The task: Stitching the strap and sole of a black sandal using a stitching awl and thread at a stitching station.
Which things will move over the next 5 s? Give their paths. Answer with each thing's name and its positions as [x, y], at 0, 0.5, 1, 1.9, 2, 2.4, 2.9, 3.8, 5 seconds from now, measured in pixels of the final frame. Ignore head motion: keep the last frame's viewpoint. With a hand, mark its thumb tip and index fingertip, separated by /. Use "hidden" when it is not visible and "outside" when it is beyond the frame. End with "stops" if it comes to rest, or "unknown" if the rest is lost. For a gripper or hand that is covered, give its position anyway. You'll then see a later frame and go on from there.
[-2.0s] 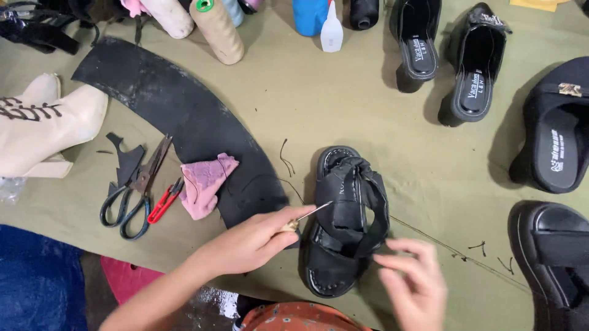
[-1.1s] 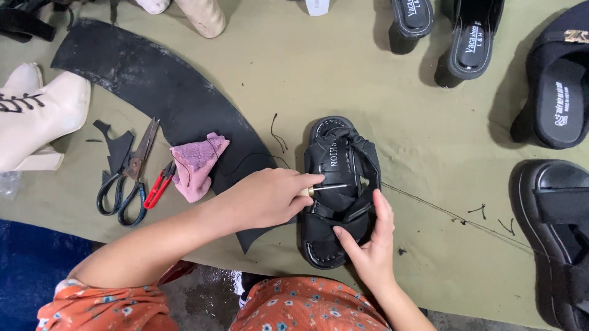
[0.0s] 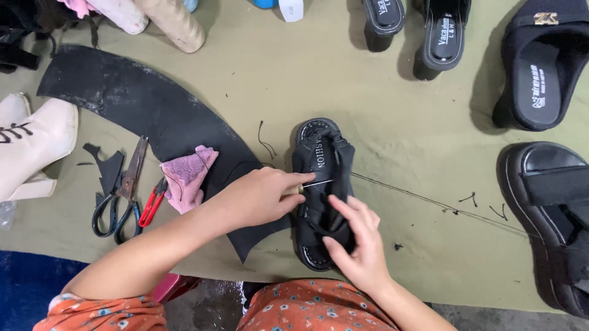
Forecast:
black strappy sandal: [324, 194] [328, 194] [326, 194] [325, 193] [325, 193] [325, 196] [328, 193] [333, 188] [334, 184]
stitching awl: [300, 188] [302, 187] [305, 186] [305, 186] [305, 185] [309, 186] [317, 184] hidden hidden
left hand: [301, 196]/[316, 176] [299, 194]/[317, 177] [302, 192]/[318, 177] [302, 187]/[314, 173] [302, 186]/[314, 173] [304, 183]/[315, 172] [312, 195]/[301, 190] [295, 195]/[304, 177] [316, 189]/[305, 188]
right hand: [330, 236]/[334, 200] [353, 217]/[360, 189] [337, 221]/[341, 197] [337, 220]/[342, 197] [337, 220]/[342, 197] [337, 220]/[342, 198] [336, 220]/[340, 203] [323, 228]/[338, 202] [337, 230]/[328, 200]

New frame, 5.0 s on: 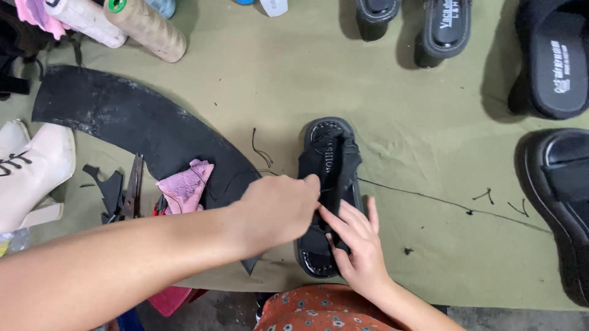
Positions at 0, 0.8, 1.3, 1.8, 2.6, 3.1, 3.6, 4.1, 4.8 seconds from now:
black strappy sandal: [329, 196] [337, 191] [342, 183] [347, 178] [353, 175] [355, 176] [357, 176] [359, 177] [366, 177]
stitching awl: hidden [322, 188] [329, 181] [334, 177] [342, 175] [342, 182] hidden hidden hidden
left hand: [313, 200]/[301, 199] [324, 198]/[304, 193] [321, 189]/[309, 187] [329, 190]/[313, 179] [321, 179]/[320, 176] [334, 186]/[322, 183] [328, 185]/[325, 179] [324, 182]/[328, 179] [352, 191]/[344, 182]
right hand: [339, 240]/[326, 211] [335, 230]/[324, 227] [337, 223]/[326, 222] [339, 219]/[328, 218] [338, 218]/[329, 217] [339, 218]/[329, 217] [339, 219]/[329, 218] [338, 219]/[329, 219] [337, 219]/[334, 221]

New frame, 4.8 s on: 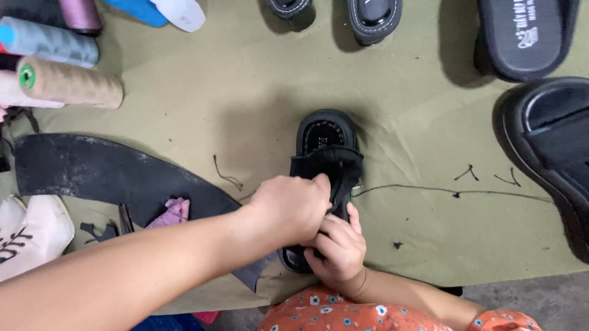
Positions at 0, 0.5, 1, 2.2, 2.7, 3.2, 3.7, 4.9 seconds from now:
black strappy sandal: [334, 187] [294, 222] [300, 260] [318, 250] [320, 246] [323, 244] stops
stitching awl: hidden [279, 238] [277, 262] [298, 244] [301, 241] [308, 245] [311, 249] [306, 247]
long black thread: [437, 189] [437, 189] [384, 172] [407, 164] [379, 161] [379, 196] [370, 221] [377, 238]
left hand: [322, 205]/[313, 196] [283, 251]/[268, 239] [279, 272]/[285, 263] [303, 253]/[284, 252] [307, 251]/[291, 248] [313, 253]/[293, 245] [318, 257]/[294, 249] [308, 257]/[295, 251]
right hand: [312, 239]/[308, 241] [353, 271]/[358, 213] [373, 200]/[378, 219] [488, 117]/[463, 146] [373, 155]/[380, 169] [374, 228]/[358, 215] [361, 240]/[349, 237] [371, 244]/[367, 243]

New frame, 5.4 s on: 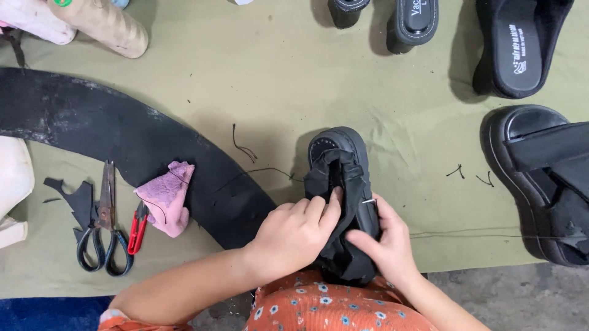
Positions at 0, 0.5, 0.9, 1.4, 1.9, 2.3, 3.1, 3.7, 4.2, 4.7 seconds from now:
black strappy sandal: [346, 206] [348, 209] [348, 212] [350, 213] [348, 207] [349, 208] [346, 188] [353, 189] stops
stitching awl: [339, 207] [336, 222] [328, 227] [323, 230] [340, 218] hidden hidden [349, 184] stops
long black thread: [451, 235] [451, 235] [460, 248] [456, 234] [447, 232] [445, 228] stops
left hand: [319, 213]/[335, 191] [336, 231]/[338, 194] [330, 231]/[345, 199] [317, 231]/[339, 202] [328, 235]/[342, 207] [318, 229]/[347, 201] [334, 201]/[355, 172] [347, 202]/[343, 190] [346, 206]/[341, 204] [350, 202]/[343, 201]
right hand: [351, 227]/[356, 199] [347, 235]/[352, 213] [347, 238]/[353, 212] [353, 238]/[361, 209] [352, 235]/[362, 204] [354, 233]/[379, 184] [351, 203]/[401, 162] [369, 182]/[371, 169] [362, 178]/[364, 173] [367, 179]/[369, 174]

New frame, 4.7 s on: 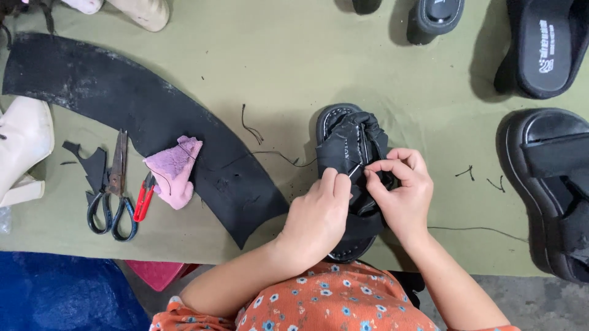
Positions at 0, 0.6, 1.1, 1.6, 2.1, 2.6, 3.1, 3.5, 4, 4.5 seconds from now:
long black thread: [448, 228] [449, 227] [455, 227] [452, 226] [452, 227] [454, 227] [471, 227] [470, 227] [470, 228] [343, 169]
left hand: [348, 192]/[341, 190] [334, 187]/[336, 186] [333, 187]/[332, 193] [325, 183]/[327, 190] [325, 187]/[327, 193] [320, 188]/[330, 192] [326, 187]/[331, 191] [334, 187]/[330, 190] [336, 190]/[338, 189] [289, 199]/[277, 193]

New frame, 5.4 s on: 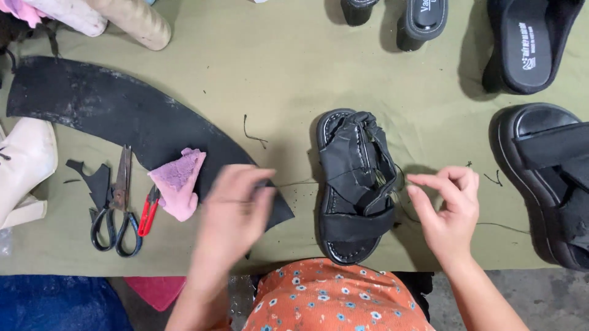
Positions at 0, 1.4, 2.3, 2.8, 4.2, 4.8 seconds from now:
stitching awl: hidden [347, 202] [352, 203] [351, 185] [341, 173] [343, 173]
long black thread: [308, 182] [314, 178] [309, 178] [312, 178] [453, 222] [457, 223]
left hand: [264, 189]/[267, 174] [353, 211]/[352, 189] [359, 209]/[353, 195] [349, 207]/[345, 191] [319, 174]/[329, 175] [322, 171]/[330, 174]
right hand: [407, 185]/[409, 179] [372, 170]/[373, 166] [370, 172]/[368, 171] [374, 172]/[373, 168] stops

